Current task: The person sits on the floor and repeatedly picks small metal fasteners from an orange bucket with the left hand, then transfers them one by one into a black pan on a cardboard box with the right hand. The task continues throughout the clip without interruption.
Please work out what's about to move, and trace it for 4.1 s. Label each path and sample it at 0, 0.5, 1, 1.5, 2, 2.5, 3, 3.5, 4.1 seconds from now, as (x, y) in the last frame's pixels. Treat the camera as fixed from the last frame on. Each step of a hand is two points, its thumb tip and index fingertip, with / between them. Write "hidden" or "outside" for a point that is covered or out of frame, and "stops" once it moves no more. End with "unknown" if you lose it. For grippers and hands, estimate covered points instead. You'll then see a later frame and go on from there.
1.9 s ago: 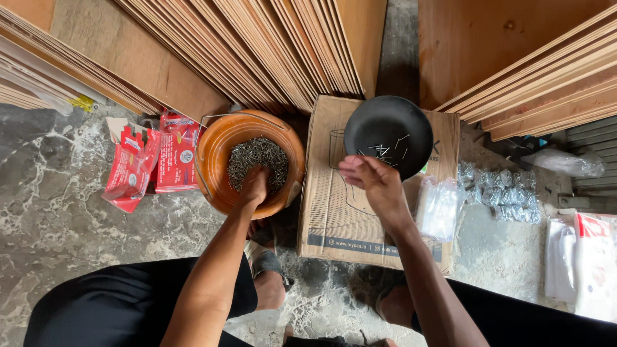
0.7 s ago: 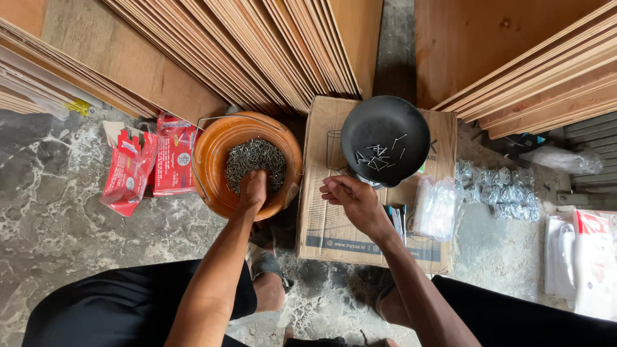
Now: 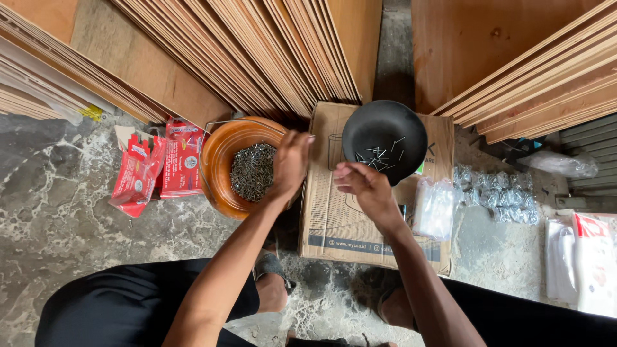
left hand: (311, 142)/(313, 140) (366, 156)/(365, 147) (276, 171)/(281, 169) (271, 185)/(274, 178) (274, 195)/(278, 191) (270, 191)/(273, 190) (313, 142)/(315, 141) (362, 169)/(358, 153) (275, 179)/(278, 177)
right hand: (344, 170)/(337, 165) (397, 148)/(374, 152) (380, 152)/(370, 149) (326, 185)/(317, 179) (326, 189)/(319, 184) (329, 190)/(320, 184) (345, 179)/(333, 169) (389, 147)/(371, 149) (375, 156)/(364, 151)

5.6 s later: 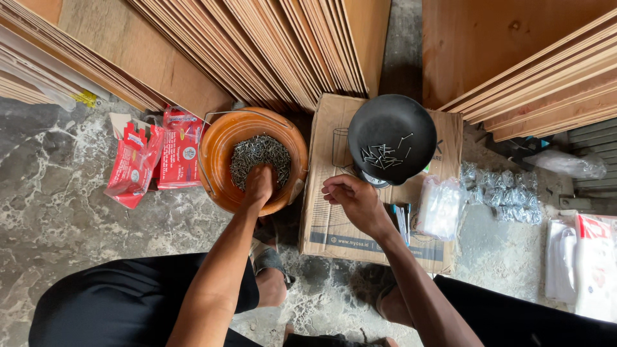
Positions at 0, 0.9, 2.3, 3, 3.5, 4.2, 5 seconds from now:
left hand: (273, 180)/(273, 181) (373, 162)/(371, 159) (271, 195)/(275, 192) (268, 181)/(273, 169) (295, 146)/(296, 140) (352, 150)/(351, 136) (275, 180)/(277, 171)
right hand: (332, 190)/(324, 185) (405, 145)/(379, 148) (343, 170)/(329, 171) (346, 169)/(330, 173) (345, 173)/(334, 170) (400, 148)/(380, 151) (339, 178)/(334, 168)

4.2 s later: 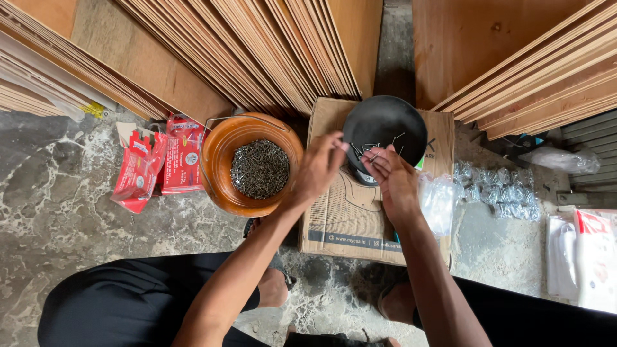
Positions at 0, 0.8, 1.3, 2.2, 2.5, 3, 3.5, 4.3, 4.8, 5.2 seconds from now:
small bunch of metal nails: hidden hidden hidden hidden (351, 147) (375, 154) hidden hidden hidden hidden
left hand: (345, 148)/(344, 135) (275, 183)/(277, 175) (276, 191)/(278, 186) (288, 148)/(292, 143) (348, 149)/(351, 144) (314, 137)/(317, 134) (267, 185)/(276, 177) (275, 193)/(279, 194) (271, 191)/(276, 181) (277, 168)/(273, 170)
right hand: (390, 145)/(373, 149) (334, 175)/(328, 166) (323, 189)/(314, 181) (332, 180)/(325, 172) (362, 150)/(356, 147) (392, 147)/(379, 147) (356, 158)/(347, 155) (326, 187)/(318, 181) (327, 183)/(319, 178) (330, 184)/(322, 179)

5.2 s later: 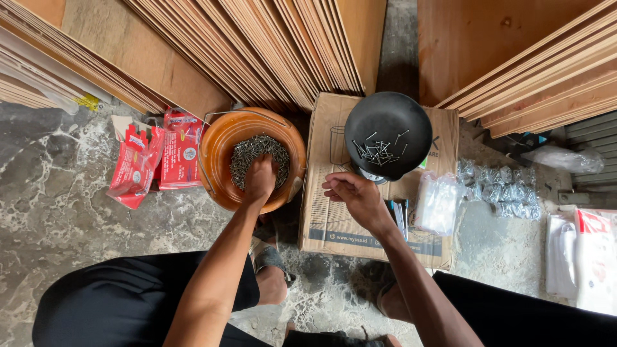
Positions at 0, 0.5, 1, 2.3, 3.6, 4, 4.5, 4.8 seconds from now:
small bunch of metal nails: hidden (374, 154) (389, 151) hidden hidden hidden hidden hidden
left hand: (278, 164)/(273, 166) (365, 152)/(377, 148) (299, 136)/(299, 126) (272, 186)/(278, 182) (281, 137)/(284, 131) (262, 182)/(271, 170) (272, 174)/(268, 166) (271, 176)/(276, 176)
right hand: (333, 183)/(325, 178) (389, 144)/(367, 145) (408, 139)/(396, 138) (322, 196)/(315, 188) (383, 123)/(368, 126) (382, 131)/(379, 128) (311, 177)/(306, 170) (309, 185)/(302, 181)

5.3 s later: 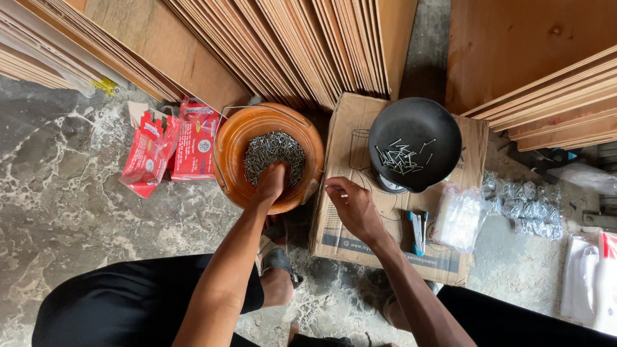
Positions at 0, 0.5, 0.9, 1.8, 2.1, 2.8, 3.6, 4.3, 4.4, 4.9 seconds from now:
left hand: (284, 178)/(287, 174) (320, 139)/(320, 139) (387, 167)/(385, 158) (288, 173)/(289, 166) (286, 177)/(284, 169) (290, 180)/(292, 180) (292, 186)/(296, 184) (361, 136)/(365, 137) (396, 151)/(404, 148) (322, 131)/(323, 139)
right hand: (330, 189)/(325, 185) (345, 179)/(341, 166) (404, 146)/(383, 145) (370, 163)/(363, 153) (342, 182)/(337, 171) (341, 184)/(335, 178) (343, 185)/(336, 179) (382, 153)/(374, 143) (416, 140)/(392, 138) (438, 145)/(431, 138)

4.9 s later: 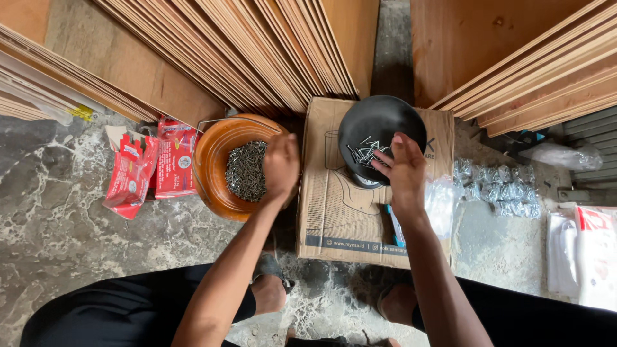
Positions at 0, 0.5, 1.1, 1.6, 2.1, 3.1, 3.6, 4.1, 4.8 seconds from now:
left hand: (292, 136)/(296, 144) (264, 177)/(263, 167) (260, 190)/(264, 178) (267, 193)/(269, 191) (266, 176)/(266, 179) (322, 139)/(328, 139) (347, 152)/(354, 152) (262, 181)/(261, 175) (261, 189)/(264, 184)
right hand: (399, 138)/(394, 133) (328, 170)/(320, 163) (309, 188)/(299, 183) (313, 186)/(301, 181) (315, 184)/(304, 180) (353, 148)/(348, 142) (386, 143)/(380, 139) (352, 165)/(345, 156) (324, 183)/(314, 178)

